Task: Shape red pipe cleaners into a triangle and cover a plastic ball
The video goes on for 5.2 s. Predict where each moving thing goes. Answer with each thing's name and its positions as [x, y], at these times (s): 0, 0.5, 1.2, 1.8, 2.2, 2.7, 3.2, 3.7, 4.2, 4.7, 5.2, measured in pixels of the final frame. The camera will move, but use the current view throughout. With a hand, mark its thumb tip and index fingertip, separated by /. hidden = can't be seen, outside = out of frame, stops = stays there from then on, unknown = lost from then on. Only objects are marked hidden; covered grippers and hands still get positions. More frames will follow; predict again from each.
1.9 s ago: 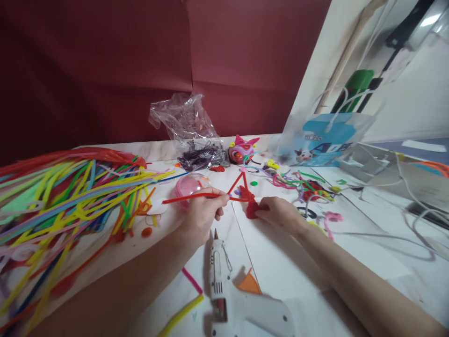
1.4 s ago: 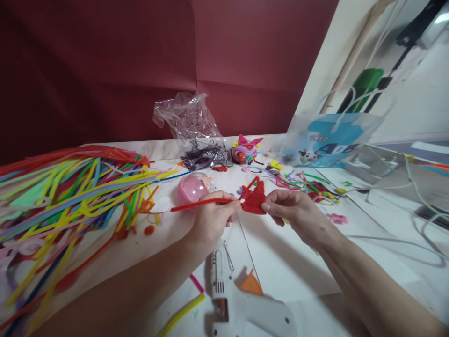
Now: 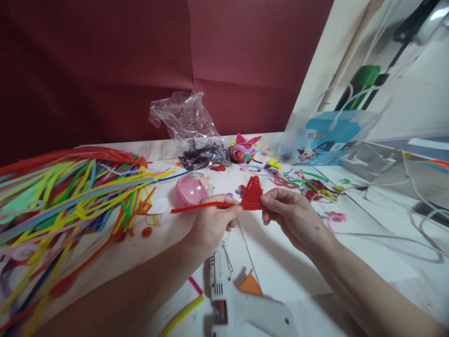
red pipe cleaner with triangular loop: [241, 205] [240, 206] [241, 207] [230, 196] [232, 196] [248, 216] [252, 223] [252, 222] [249, 221] [250, 215] [255, 207]
solid red pipe-cleaner triangle: [253, 196] [253, 197] [251, 198] [269, 184] [255, 217] [252, 209] stops
left hand: [242, 208]/[240, 208] [241, 208]/[240, 209] [241, 211]/[240, 212] [231, 200]/[228, 201] [231, 199]/[229, 200] [248, 218]/[246, 221] [252, 228]/[253, 228] [254, 227]/[252, 232] [246, 224]/[248, 226] [244, 218]/[252, 220] [244, 210]/[249, 210]
right hand: [259, 198]/[265, 206] [258, 199]/[265, 206] [257, 199]/[263, 207] [272, 190]/[276, 196] [265, 216]/[265, 219] [252, 216]/[254, 220] [254, 219]/[262, 227] [252, 218]/[261, 229] [247, 219]/[257, 231] [251, 212]/[255, 223] [258, 208]/[256, 219]

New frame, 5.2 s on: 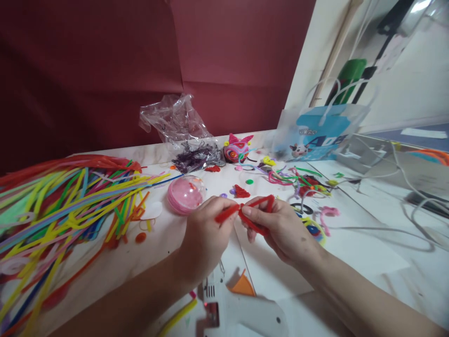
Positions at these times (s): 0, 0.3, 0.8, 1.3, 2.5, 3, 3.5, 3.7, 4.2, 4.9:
red pipe cleaner with triangular loop: [241, 209] [243, 212] [231, 207] [246, 237] [239, 222] [225, 200] [233, 208] [235, 210] [229, 211] [231, 209]
left hand: [231, 212]/[237, 212] [231, 214]/[236, 220] [226, 209]/[230, 215] [237, 226]/[237, 233] [238, 212]/[234, 219] [217, 190]/[215, 195] [232, 206]/[232, 204] [234, 209]/[232, 214] [227, 210]/[223, 215] [229, 205]/[227, 215]
right hand: [242, 210]/[243, 220] [241, 211]/[243, 222] [259, 187]/[254, 189] [242, 234]/[242, 239] [245, 223]/[244, 230] [246, 206]/[240, 210] [233, 223]/[236, 226] [232, 221]/[236, 229] [246, 211]/[246, 203] [246, 210]/[255, 220]

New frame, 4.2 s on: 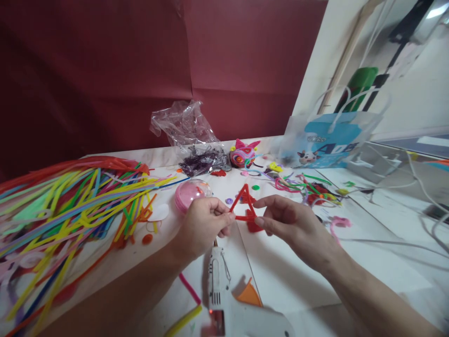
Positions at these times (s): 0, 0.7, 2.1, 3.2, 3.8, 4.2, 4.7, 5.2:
red pipe cleaner with triangular loop: [237, 216] [239, 214] [241, 214] [242, 211] [248, 222] [253, 223] [252, 230] [248, 222]
left hand: [235, 215]/[231, 220] [238, 210]/[236, 220] [237, 211]/[235, 216] [248, 214]/[240, 204] [253, 227]/[250, 214] [260, 243]/[256, 210] [250, 235]/[250, 223] [244, 225]/[242, 226]
right hand: [255, 217]/[255, 209] [255, 216]/[263, 227] [259, 224]/[267, 229] [255, 221]/[266, 237] [250, 226]/[254, 238] [254, 217]/[256, 230] [255, 216]/[252, 225] [255, 221]/[251, 227]

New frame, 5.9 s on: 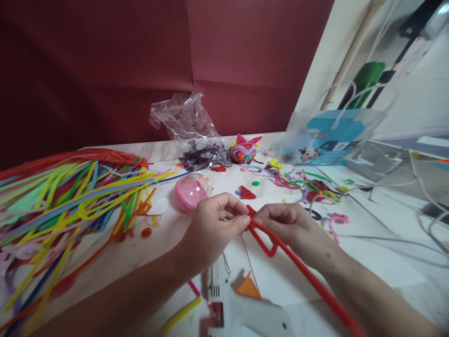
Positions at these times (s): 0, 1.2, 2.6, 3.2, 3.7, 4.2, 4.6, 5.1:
red pipe cleaner with triangular loop: [253, 225] [247, 208] [246, 219] [242, 216] [246, 221] [237, 217] stops
left hand: [250, 218]/[247, 213] [241, 212]/[243, 206] [248, 214]/[243, 217] [244, 210]/[240, 212] [250, 217]/[243, 215] [239, 217]/[237, 206] [243, 218]/[239, 213] [243, 213]/[240, 217]
right hand: [254, 220]/[255, 233] [251, 216]/[250, 227] [252, 214]/[259, 222] [250, 213]/[255, 221] [249, 213]/[256, 223] [254, 211]/[256, 213] [246, 222]/[249, 229] [251, 220]/[249, 225]

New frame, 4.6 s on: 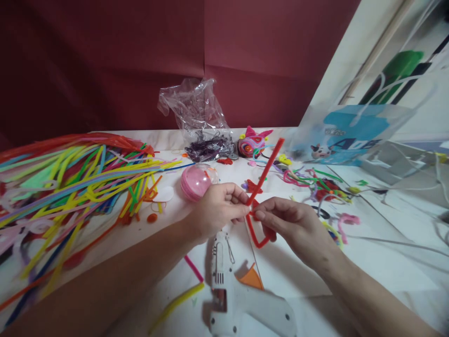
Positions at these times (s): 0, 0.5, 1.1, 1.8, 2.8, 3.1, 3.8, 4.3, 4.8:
red pipe cleaner with triangular loop: [248, 210] [249, 208] [243, 216] [251, 200] [254, 206] [233, 187] [243, 196] [249, 213] [251, 217]
left hand: [252, 209]/[249, 204] [253, 205]/[249, 208] [260, 206]/[254, 215] [251, 195]/[254, 207] [252, 207]/[252, 218] [233, 186]/[233, 193] [243, 195]/[241, 199] [250, 210]/[249, 218] [252, 214]/[253, 225]
right hand: [256, 213]/[258, 221] [261, 212]/[258, 216] [261, 211]/[262, 218] [264, 204]/[264, 208] [259, 210]/[260, 213] [271, 194]/[266, 205] [260, 205]/[264, 210] [258, 212]/[262, 215] [259, 210]/[261, 216]

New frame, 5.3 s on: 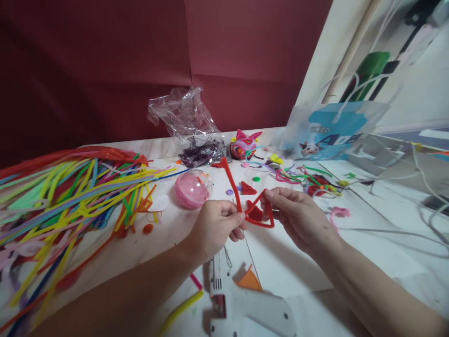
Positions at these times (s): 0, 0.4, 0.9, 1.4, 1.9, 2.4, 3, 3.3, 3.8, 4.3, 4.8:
red pipe cleaner with triangular loop: [244, 215] [236, 204] [232, 201] [242, 210] [245, 213] [247, 225] [225, 204] [218, 203] [225, 219] [220, 219] [213, 211]
left hand: [245, 214]/[244, 225] [238, 204]/[238, 213] [233, 200]/[234, 206] [243, 208]/[243, 218] [243, 214]/[247, 219] [246, 226]/[251, 229] [225, 204]/[224, 208] [221, 202]/[218, 209] [225, 215]/[223, 219] [221, 217]/[218, 223] [214, 208]/[211, 214]
right hand: [265, 191]/[267, 207] [258, 197]/[261, 209] [251, 206]/[255, 213] [248, 208]/[253, 215] [246, 213]/[251, 219] [245, 220]/[256, 227] [243, 204]/[250, 218] [237, 211]/[244, 223] [239, 195]/[246, 205] [222, 210]/[232, 213] [223, 214]/[237, 226]

